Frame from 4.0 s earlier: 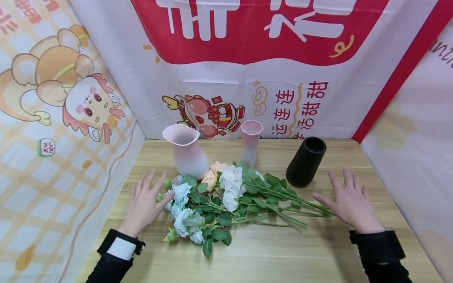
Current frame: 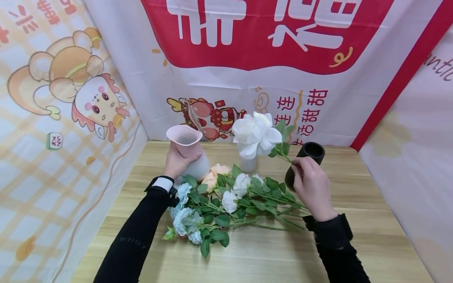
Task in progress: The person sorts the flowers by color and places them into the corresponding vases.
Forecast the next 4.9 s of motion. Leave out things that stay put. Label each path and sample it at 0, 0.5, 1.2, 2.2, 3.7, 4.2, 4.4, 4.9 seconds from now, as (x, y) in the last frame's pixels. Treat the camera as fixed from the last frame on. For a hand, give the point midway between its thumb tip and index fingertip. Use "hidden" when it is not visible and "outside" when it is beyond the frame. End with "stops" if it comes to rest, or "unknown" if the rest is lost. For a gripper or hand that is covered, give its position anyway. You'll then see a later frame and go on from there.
large ruffled white flower: (257, 135) (268, 122) (309, 110) (362, 107) (297, 80) (206, 74) (181, 78) (155, 115)
right hand: (290, 164) (285, 162) (289, 157) (280, 140) (231, 109) (194, 124) (187, 126) (186, 136)

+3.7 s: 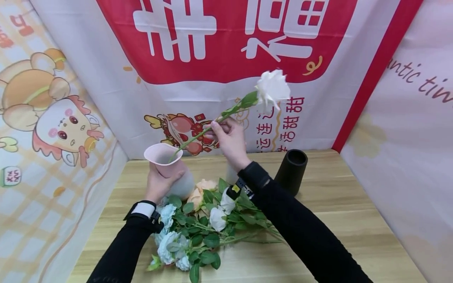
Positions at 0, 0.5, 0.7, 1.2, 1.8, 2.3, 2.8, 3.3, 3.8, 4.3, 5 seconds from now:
large ruffled white flower: (271, 90) (181, 88) (155, 93) (130, 133) (116, 143) stops
right hand: (208, 123) (172, 140) (164, 143) (165, 153) (188, 153) (207, 159) (225, 170) (243, 188) (255, 199) (260, 206) (271, 206)

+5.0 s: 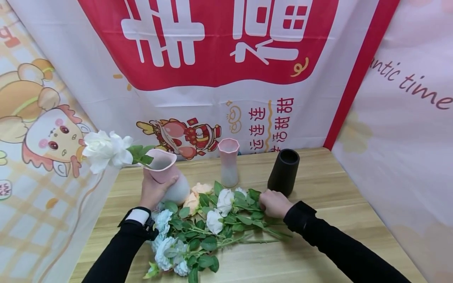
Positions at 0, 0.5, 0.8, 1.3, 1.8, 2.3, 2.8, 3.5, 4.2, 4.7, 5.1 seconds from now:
white rose with leafy stem: (226, 201) (222, 200) (222, 198) (218, 190) (217, 181) (213, 173) (212, 161) (226, 130) (281, 115) (286, 111) (286, 102)
right hand: (265, 205) (263, 207) (263, 206) (259, 205) (251, 198) (247, 194) (242, 190) (239, 178) (250, 162) (249, 155) (241, 144)

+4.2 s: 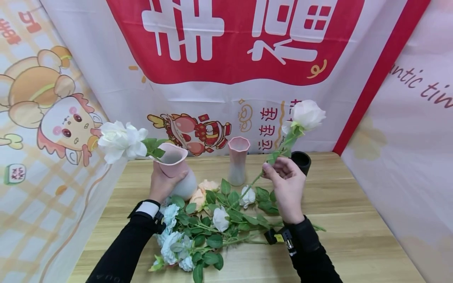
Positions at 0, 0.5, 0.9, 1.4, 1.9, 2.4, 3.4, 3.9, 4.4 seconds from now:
white rose with leafy stem: (306, 116) (311, 113) (312, 104) (291, 87) (283, 85) (282, 85) (228, 87) (181, 90) (148, 120)
right hand: (264, 163) (264, 155) (257, 143) (239, 133) (231, 124) (226, 116) (196, 127) (175, 137) (167, 154)

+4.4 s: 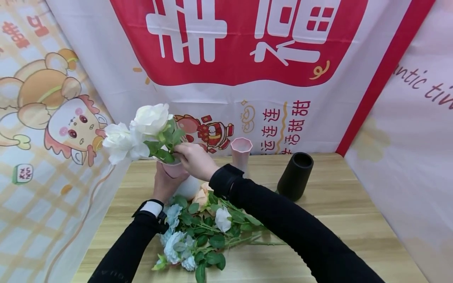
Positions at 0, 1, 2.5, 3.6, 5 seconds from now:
white rose with leafy stem: (151, 121) (175, 144) stops
right hand: (170, 155) (192, 165) (242, 182) (271, 204) (272, 206)

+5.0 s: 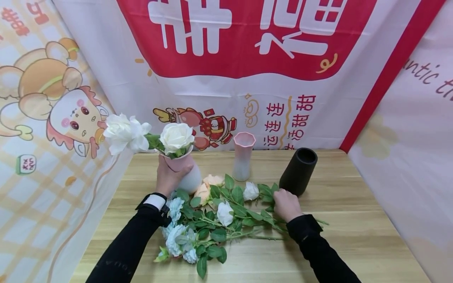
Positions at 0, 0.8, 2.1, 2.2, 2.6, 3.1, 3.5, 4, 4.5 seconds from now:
white rose with leafy stem: (251, 191) (252, 180) (251, 170) (251, 167) (253, 157) (266, 143) (281, 127) (283, 103) (298, 89)
right hand: (275, 202) (277, 196) (273, 190) (273, 188) (270, 179) (268, 173) (263, 162) (255, 142) (248, 115)

